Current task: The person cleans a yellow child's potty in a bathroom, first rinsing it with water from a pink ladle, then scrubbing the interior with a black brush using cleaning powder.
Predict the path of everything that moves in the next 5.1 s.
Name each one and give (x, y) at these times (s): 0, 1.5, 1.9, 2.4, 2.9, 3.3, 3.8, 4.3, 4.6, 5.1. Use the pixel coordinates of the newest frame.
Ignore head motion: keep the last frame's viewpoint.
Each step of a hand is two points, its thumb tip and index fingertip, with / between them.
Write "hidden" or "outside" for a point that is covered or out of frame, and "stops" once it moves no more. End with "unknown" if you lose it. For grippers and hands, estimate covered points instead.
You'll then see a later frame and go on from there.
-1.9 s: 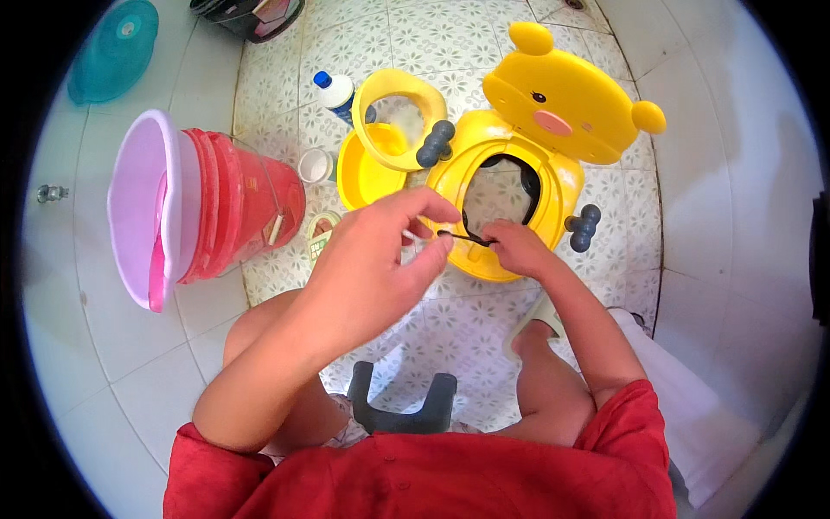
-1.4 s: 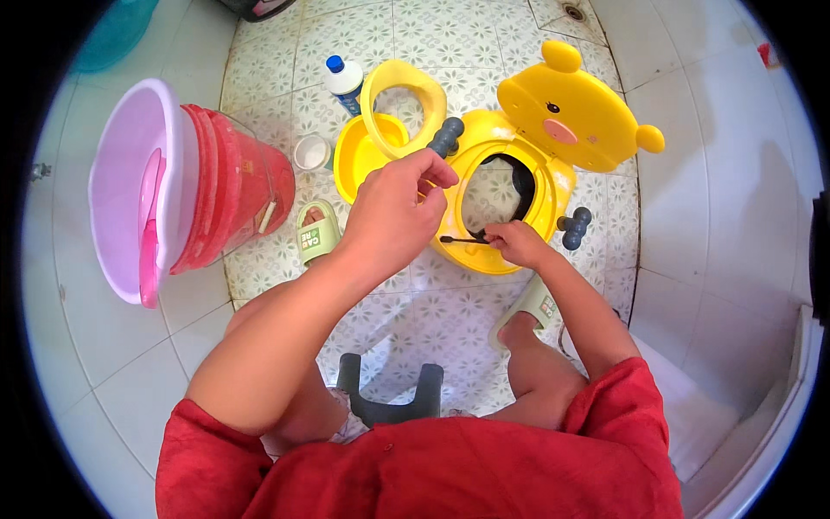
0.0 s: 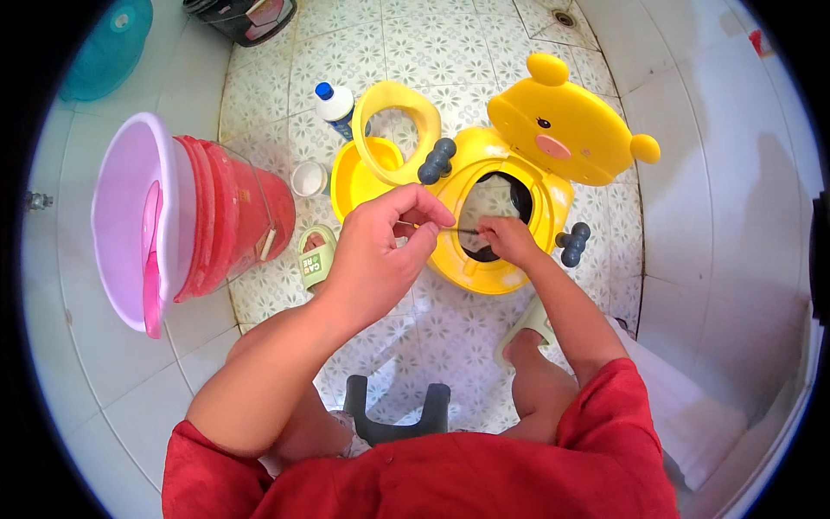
black toothbrush: (463, 231) (452, 214) (501, 185) (463, 224) (471, 198) (455, 225) (457, 228) (464, 211) (460, 218) (483, 186)
small thin spoon: (410, 224) (419, 230) (422, 235) (426, 240) hidden hidden hidden hidden hidden hidden
left hand: (432, 224)/(443, 217) (438, 231)/(448, 224) (439, 239)/(447, 229) (446, 242)/(456, 237) (455, 233)/(457, 225) (421, 224)/(416, 195) (421, 245)/(419, 209) (422, 245)/(423, 208) (417, 238)/(421, 206) (414, 241)/(422, 207)
right hand: (488, 236)/(484, 233) (481, 220)/(483, 215) (502, 208)/(508, 207) (483, 234)/(485, 231) (475, 224)/(479, 214) (462, 245)/(462, 223) (457, 260)/(459, 234) (459, 250)/(465, 222) (453, 256)/(460, 227) (462, 217)/(481, 194)

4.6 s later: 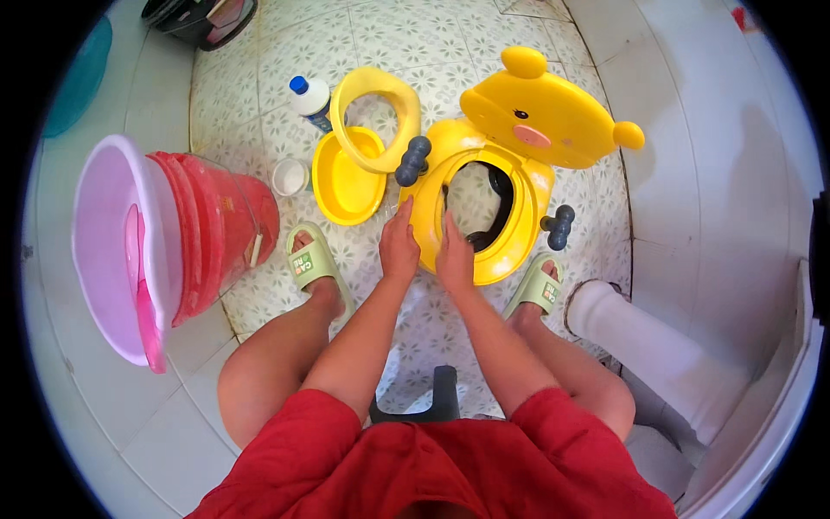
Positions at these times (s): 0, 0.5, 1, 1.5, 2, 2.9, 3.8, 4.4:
black toothbrush: (446, 202) (466, 168) (454, 175) (453, 182) (447, 196) (457, 186) (472, 172) (434, 198)
right hand: (444, 241)/(447, 211) (448, 201)/(464, 176) (444, 214)/(453, 190) (449, 213)/(456, 186) (448, 226)/(449, 202) (458, 220)/(459, 196) (464, 209)/(471, 183) (445, 234)/(443, 207)

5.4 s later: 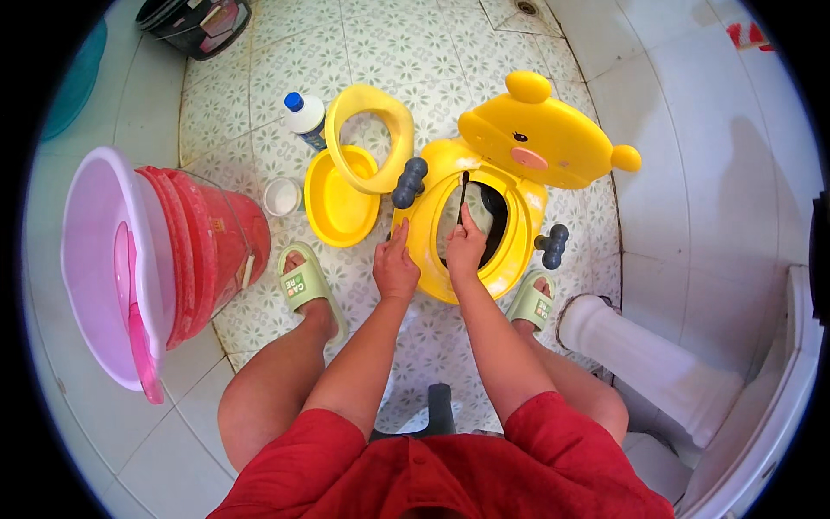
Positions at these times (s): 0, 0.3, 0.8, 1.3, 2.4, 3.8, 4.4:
black toothbrush: (463, 191) (430, 221) (455, 194) (441, 205) (417, 247) (421, 231) (455, 200)
right hand: (456, 229)/(461, 202) (443, 257)/(440, 228) (454, 232)/(455, 205) (447, 241)/(443, 214) (437, 275)/(425, 252) (455, 267)/(436, 242) (473, 242)/(458, 214)

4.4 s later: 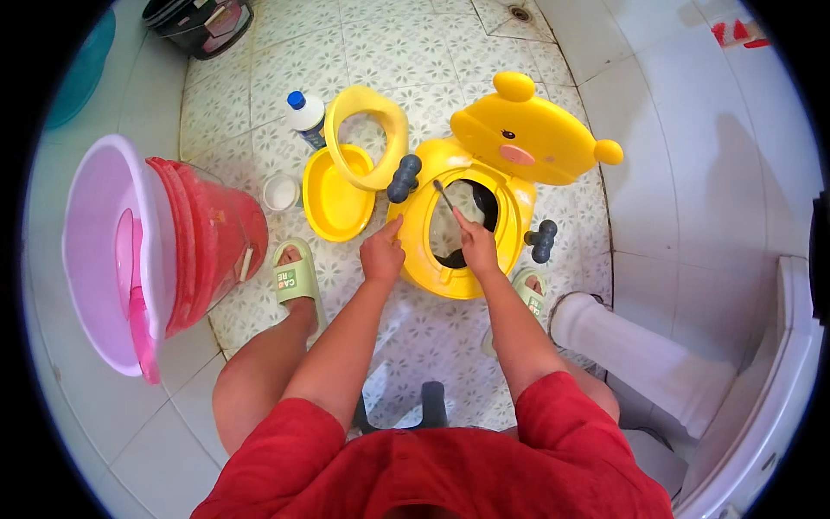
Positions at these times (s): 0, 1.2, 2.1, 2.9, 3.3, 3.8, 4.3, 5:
black toothbrush: (446, 197) (427, 208) (454, 190) (430, 209) (459, 189) (442, 197) (424, 213) (423, 224)
right hand: (464, 238)/(450, 211) (453, 240)/(437, 219) (466, 222)/(461, 198) (442, 238)/(441, 215) (456, 217)/(461, 197) (445, 225)/(445, 206) (422, 248)/(430, 220) (431, 253)/(429, 231)

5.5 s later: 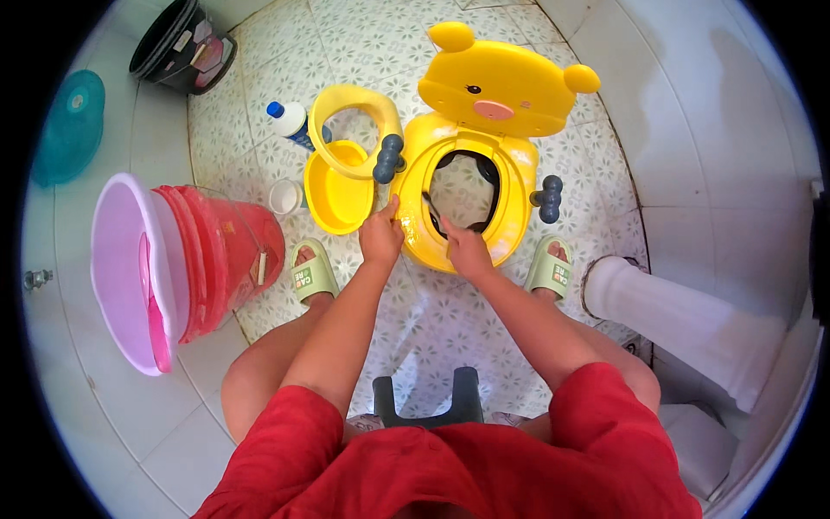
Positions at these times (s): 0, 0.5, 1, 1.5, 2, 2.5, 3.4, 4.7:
black toothbrush: (433, 208) (455, 153) (450, 142) (421, 156) (438, 147) (448, 147) (441, 154) (424, 226)
left hand: (398, 220)/(398, 194) (400, 222)/(400, 194) (398, 221)/(400, 195) (398, 222)/(400, 195) (399, 223)/(400, 196) (395, 216)/(398, 189) (397, 171)/(410, 141) (393, 180)/(404, 140)
right hand: (454, 237)/(443, 213) (461, 192)/(460, 165) (457, 186)/(453, 155) (443, 197)/(431, 166) (450, 189)/(444, 159) (459, 187)/(457, 157) (456, 192)/(449, 162) (460, 234)/(448, 225)

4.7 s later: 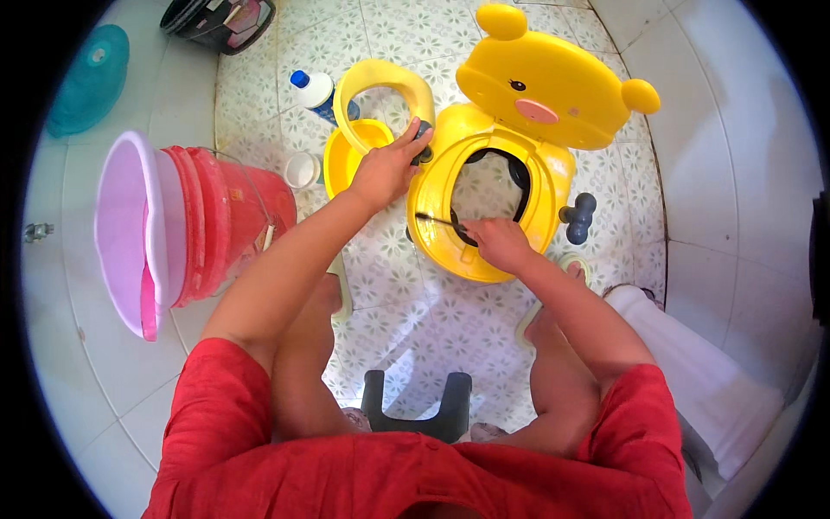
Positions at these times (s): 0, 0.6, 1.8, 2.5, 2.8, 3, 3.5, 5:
black toothbrush: (441, 222) (457, 248) (462, 252) (456, 246) (447, 196) (443, 222) (446, 193) (454, 246)
right hand: (477, 237)/(466, 225) (488, 249)/(484, 243) (495, 251)/(491, 245) (487, 245)/(483, 241) (477, 214)/(474, 207) (478, 228)/(476, 221) (478, 208)/(478, 201) (481, 247)/(480, 240)

